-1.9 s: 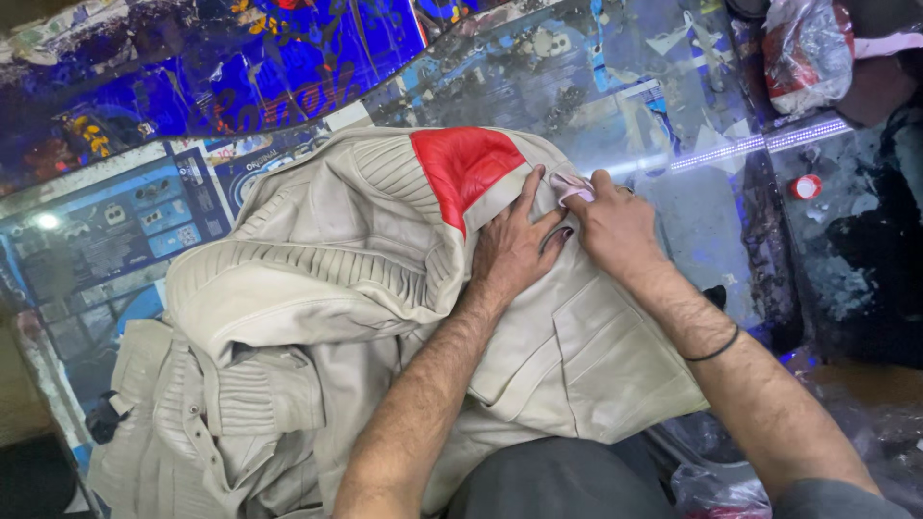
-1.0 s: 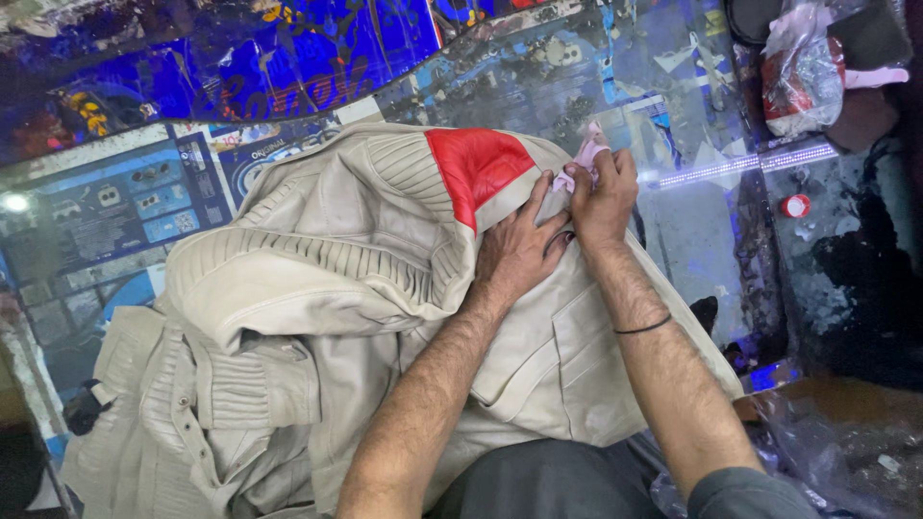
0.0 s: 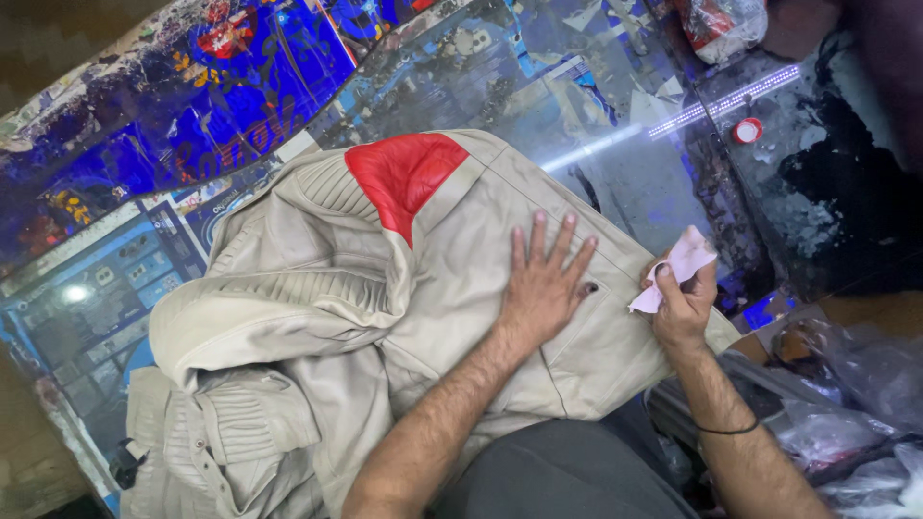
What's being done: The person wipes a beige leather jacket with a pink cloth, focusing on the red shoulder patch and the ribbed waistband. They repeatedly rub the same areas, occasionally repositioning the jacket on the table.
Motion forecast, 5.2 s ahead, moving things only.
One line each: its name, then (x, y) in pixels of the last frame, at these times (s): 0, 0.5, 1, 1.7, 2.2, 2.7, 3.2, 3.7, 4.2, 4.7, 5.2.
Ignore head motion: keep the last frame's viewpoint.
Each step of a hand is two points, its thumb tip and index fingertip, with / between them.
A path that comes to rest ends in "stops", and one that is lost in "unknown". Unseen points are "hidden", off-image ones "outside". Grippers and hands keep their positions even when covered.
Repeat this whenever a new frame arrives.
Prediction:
beige leather jacket with red patches: (411, 317) (431, 320) (420, 316) (415, 319) (414, 342) (412, 371) (400, 394) (395, 367) (394, 358) (399, 382) (405, 392)
pink wiping cloth: (675, 268) (687, 267) (687, 260) (681, 268) (683, 272) (680, 264) (591, 185) (587, 175) (612, 166) (632, 156) (632, 183)
left hand: (592, 288)/(595, 236) (454, 305)/(463, 256) (281, 264)/(363, 222) (352, 331)/(361, 298) (368, 309)/(311, 259) (461, 429)/(447, 368) (443, 407)/(431, 366) (410, 319)/(357, 308) (402, 256)/(396, 226) (353, 352)/(312, 316) (421, 377)/(421, 336)
right hand: (663, 269)/(685, 235) (674, 269)/(693, 249) (674, 268)/(691, 244) (676, 274)/(679, 267) (669, 275)/(688, 248) (678, 260)/(695, 227) (587, 187)/(596, 146) (587, 177)/(599, 134) (611, 169)/(625, 125) (626, 171)/(627, 137) (630, 191)/(627, 156)

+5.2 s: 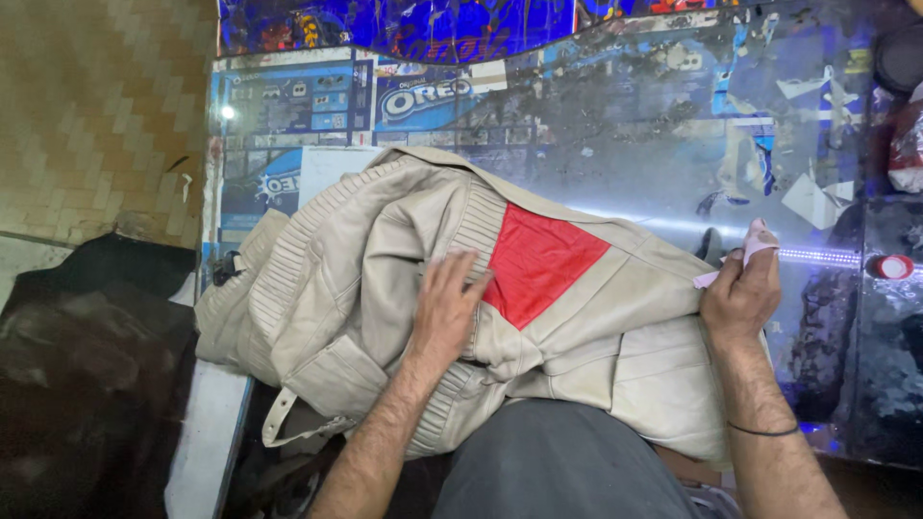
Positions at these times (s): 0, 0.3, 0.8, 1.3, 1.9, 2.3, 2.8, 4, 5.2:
beige leather jacket with red patches: (454, 303) (466, 303) (464, 304) (471, 290) (483, 299) (482, 293) (487, 296) (498, 341) (453, 332)
pink wiping cloth: (747, 249) (689, 289) (623, 307) (592, 320) (533, 330) (532, 324) (622, 219) (604, 234) (604, 171)
left hand: (473, 299)/(493, 268) (541, 356)/(529, 307) (506, 368)/(491, 328) (484, 252)/(490, 227) (486, 167)/(491, 157) (489, 157)/(495, 138) (495, 157)/(493, 133) (427, 314)/(436, 307) (284, 279)/(286, 271)
right hand: (741, 254)/(758, 223) (683, 292)/(690, 255) (621, 305)/(626, 275) (587, 322)/(581, 296) (533, 335)/(513, 311) (531, 327)/(511, 305) (623, 216)/(623, 184) (605, 234)/(598, 207) (603, 176)/(605, 164)

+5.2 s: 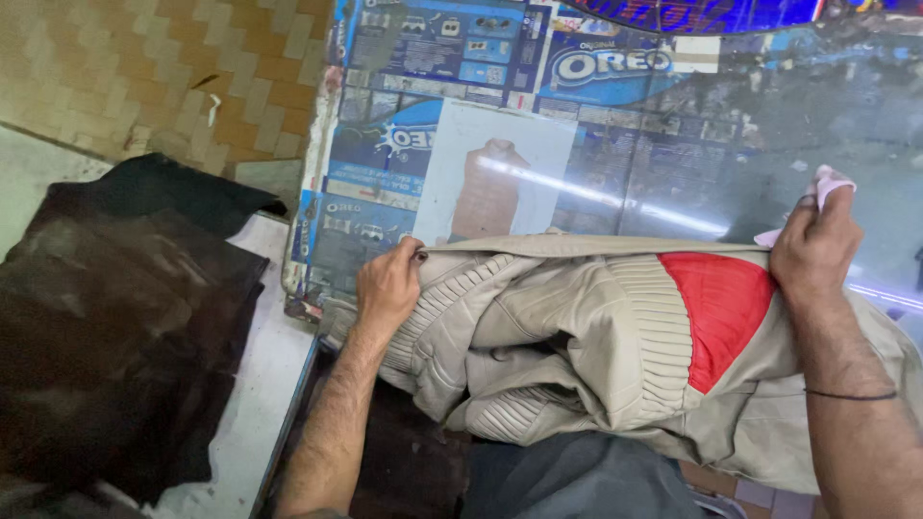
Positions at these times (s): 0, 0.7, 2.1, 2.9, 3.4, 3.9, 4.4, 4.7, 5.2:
beige leather jacket with red patches: (613, 346) (592, 304) (563, 284) (561, 314) (560, 315) (557, 313) (557, 310) (561, 305) (563, 304)
pink wiping cloth: (818, 195) (851, 180) (711, 210) (740, 159) (747, 155) (747, 157) (746, 160) (742, 172) (736, 174)
left hand: (420, 255)/(422, 246) (552, 192)/(575, 175) (513, 270)/(470, 223) (563, 431)/(568, 387) (578, 473)/(581, 432) (574, 471)/(576, 433) (578, 465)/(579, 429) (599, 470)/(602, 434) (609, 468)/(612, 426)
right hand: (815, 200)/(821, 187) (841, 189)/(859, 161) (718, 193)/(714, 170) (735, 167)/(738, 145) (740, 158)/(747, 134) (736, 166)/(745, 134) (744, 159)/(741, 137) (751, 160)/(729, 182) (744, 162)/(725, 177)

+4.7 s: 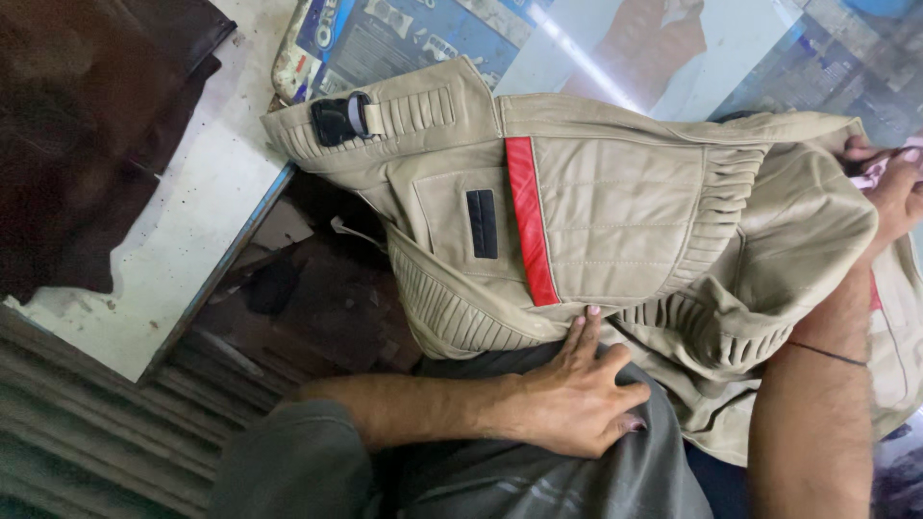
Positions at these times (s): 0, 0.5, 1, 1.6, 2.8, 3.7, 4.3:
beige leather jacket with red patches: (620, 238) (622, 237) (617, 240) (635, 263) (685, 272) (747, 132) (702, 142)
pink wiping cloth: (891, 164) (888, 165) (879, 171) (887, 169) (891, 415) (753, 433) (789, 388)
left hand: (633, 431)/(640, 395) (640, 431)/(646, 387) (642, 428)/(647, 377) (573, 345)/(605, 317) outside outside (611, 140)/(635, 128)
right hand: (911, 156)/(867, 169) (909, 155)/(874, 163) (903, 162)/(853, 174) (886, 164)/(909, 139) (909, 418)/outside (764, 434)/(766, 432) (796, 385)/(821, 377)

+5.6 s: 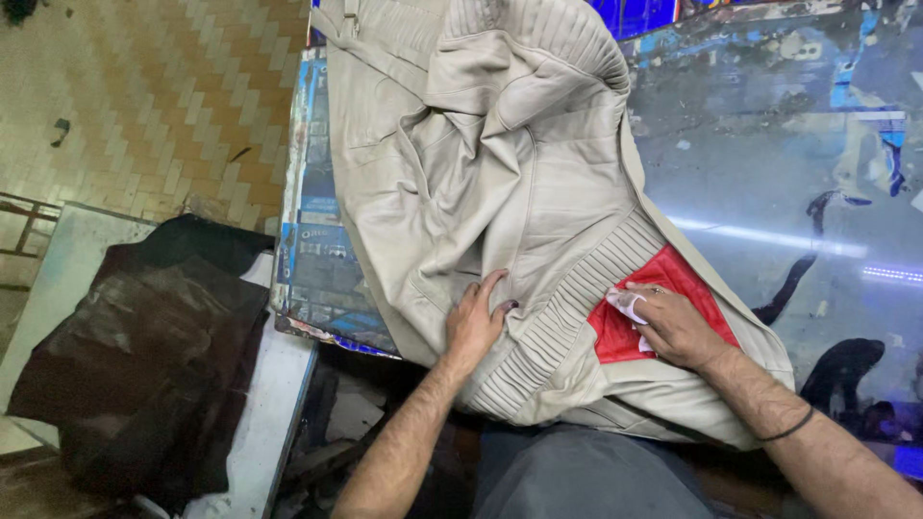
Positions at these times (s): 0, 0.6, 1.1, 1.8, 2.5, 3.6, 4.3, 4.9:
beige leather jacket with red patches: (526, 223) (519, 227) (532, 221) (527, 222) (516, 235) (525, 237) (511, 239) (513, 236)
pink wiping cloth: (629, 306) (696, 259) (706, 235) (879, 197) (805, 228) (690, 294) stops
left hand: (510, 308)/(502, 269) (472, 321)/(413, 304) (451, 274)/(429, 259) (456, 248)/(463, 215) (659, 332)/(650, 279) (615, 317)/(617, 290) (612, 327)/(618, 297) (608, 330)/(615, 299)
right hand: (639, 322)/(617, 297) (694, 261)/(695, 237) (701, 244)/(709, 219) (859, 201)/(877, 176) (782, 227)/(817, 193) (694, 287)/(694, 276) stops

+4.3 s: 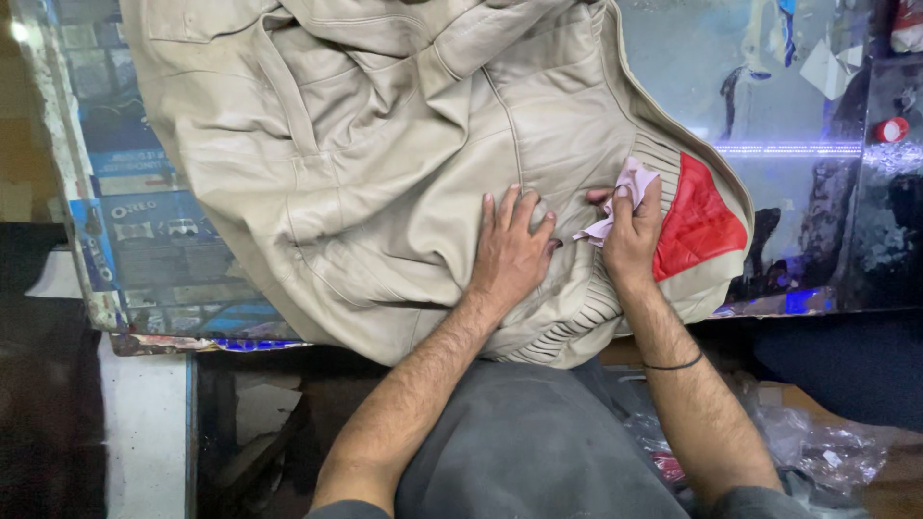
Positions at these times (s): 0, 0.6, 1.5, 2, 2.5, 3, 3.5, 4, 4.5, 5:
beige leather jacket with red patches: (433, 166) (434, 162) (434, 162) (426, 170) (423, 169) (429, 186) stops
pink wiping cloth: (620, 199) (616, 198) (598, 197) (572, 224) (569, 206) (575, 193) (581, 211) (577, 189) (580, 201) (580, 204)
left hand: (553, 247)/(554, 214) (549, 252)/(551, 217) (550, 230)/(547, 174) (559, 242)/(531, 156) (563, 238)/(534, 154) (566, 238)/(535, 154) stops
right hand: (624, 189)/(624, 174) (621, 189)/(620, 176) (600, 195)/(597, 178) (567, 237)/(561, 210) (562, 223)/(566, 191) (569, 216)/(573, 182) stops

